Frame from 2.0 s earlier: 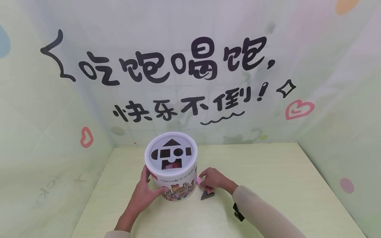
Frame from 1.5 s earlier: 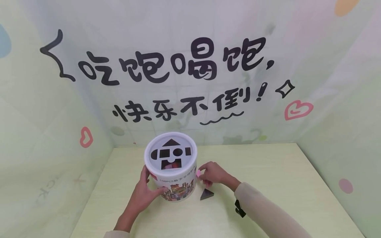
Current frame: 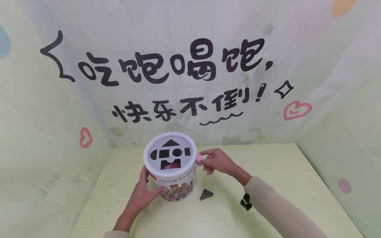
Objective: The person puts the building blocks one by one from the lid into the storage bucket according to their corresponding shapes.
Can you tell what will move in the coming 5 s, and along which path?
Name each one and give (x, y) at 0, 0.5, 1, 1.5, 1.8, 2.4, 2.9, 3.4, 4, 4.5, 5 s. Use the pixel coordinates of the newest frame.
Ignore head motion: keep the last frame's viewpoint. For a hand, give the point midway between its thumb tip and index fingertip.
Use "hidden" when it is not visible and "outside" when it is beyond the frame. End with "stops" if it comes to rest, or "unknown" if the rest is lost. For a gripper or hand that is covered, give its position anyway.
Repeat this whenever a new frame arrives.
pink semicircle block: (199, 158) (199, 151) (199, 143) (190, 139) (182, 139) (169, 141) (156, 147) (152, 149) hidden hidden hidden
right hand: (192, 161) (192, 154) (192, 146) (184, 142) (176, 141) (164, 143) (152, 150) (146, 153) (149, 149) (159, 143) (171, 140)

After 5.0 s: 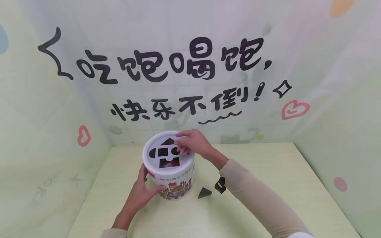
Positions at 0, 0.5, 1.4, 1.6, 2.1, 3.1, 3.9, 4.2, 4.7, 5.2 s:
dark gray triangle block: (204, 192) (204, 192) (204, 192) (204, 192) (204, 192) (203, 192) (204, 192) (203, 189) (204, 175) (204, 156)
right hand: (170, 139) (181, 140) (195, 160) (195, 166) (195, 179) (196, 190) (198, 192) (199, 188) (199, 174) (198, 156)

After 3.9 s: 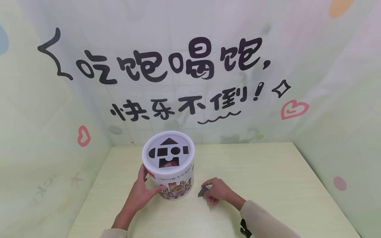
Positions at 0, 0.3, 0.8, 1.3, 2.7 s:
dark gray triangle block: (203, 191) (202, 189) (204, 175) (203, 156) (176, 139)
right hand: (198, 191) (198, 188) (198, 174) (197, 156) (170, 140)

